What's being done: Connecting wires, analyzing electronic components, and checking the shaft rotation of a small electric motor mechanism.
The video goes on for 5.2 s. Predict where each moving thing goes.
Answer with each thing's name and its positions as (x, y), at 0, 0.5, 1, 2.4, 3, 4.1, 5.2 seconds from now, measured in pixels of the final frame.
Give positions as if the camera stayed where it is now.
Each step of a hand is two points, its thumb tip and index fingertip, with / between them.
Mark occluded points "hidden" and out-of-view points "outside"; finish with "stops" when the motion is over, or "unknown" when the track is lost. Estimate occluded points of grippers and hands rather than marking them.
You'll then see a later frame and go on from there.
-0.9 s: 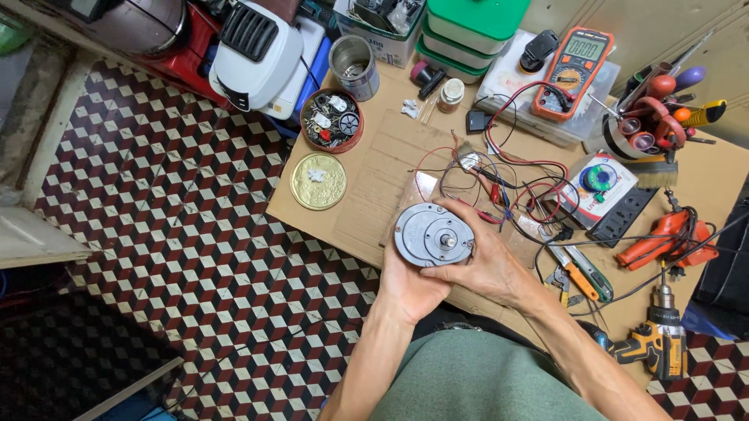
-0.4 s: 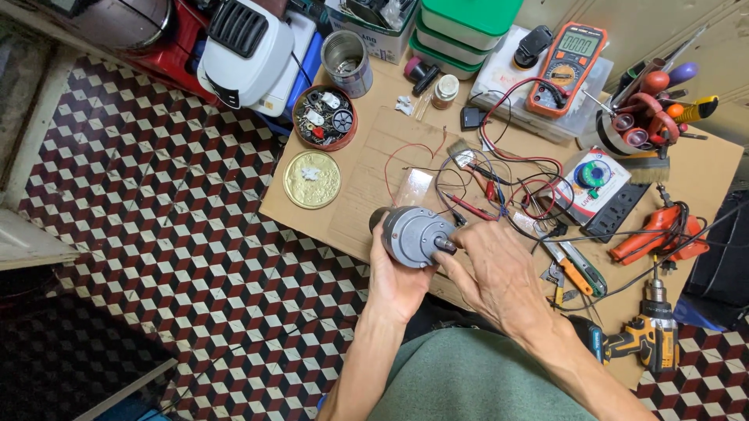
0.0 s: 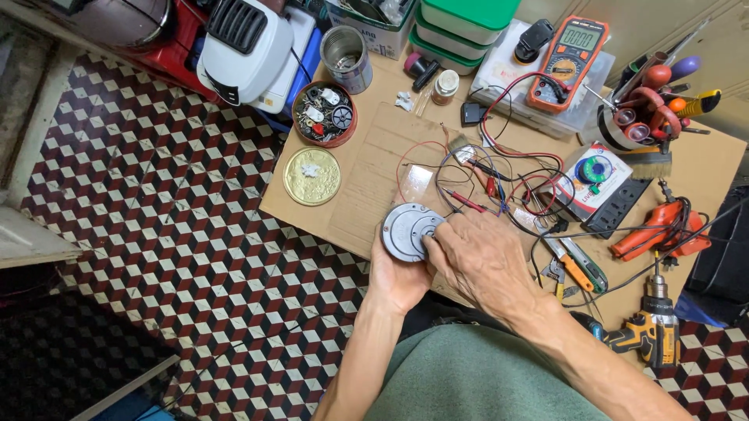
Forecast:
black electric motor with gray gearbox: (412, 232) (419, 230) (423, 230) (412, 235) (383, 231) (403, 234) (399, 232)
left hand: (384, 220)/(420, 209) (394, 219)/(429, 209) (399, 219)/(433, 212) (385, 219)/(420, 218) (355, 224)/(394, 199) (385, 235)/(391, 195) (353, 218)/(390, 194)
right hand: (428, 245)/(447, 243) (436, 242)/(454, 241) (442, 240)/(458, 237) (454, 263)/(459, 265) (437, 279)/(443, 305) (467, 242)/(458, 265) (461, 246)/(456, 273)

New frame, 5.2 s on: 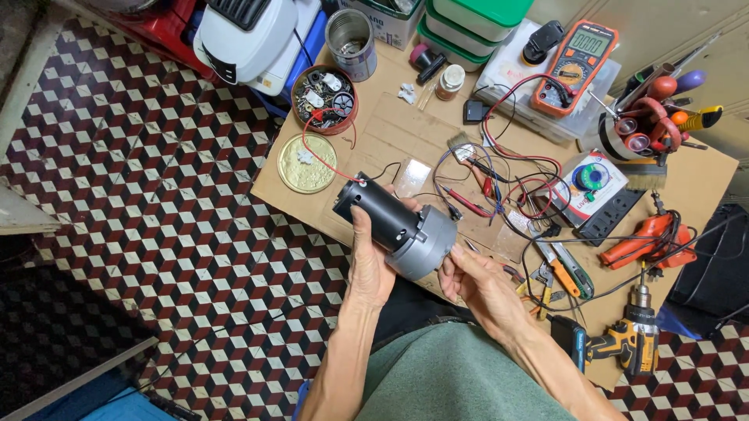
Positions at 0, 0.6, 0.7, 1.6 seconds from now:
left hand: (352, 210)/(390, 189) (363, 207)/(407, 202) (366, 205)/(412, 206) (383, 201)/(391, 188)

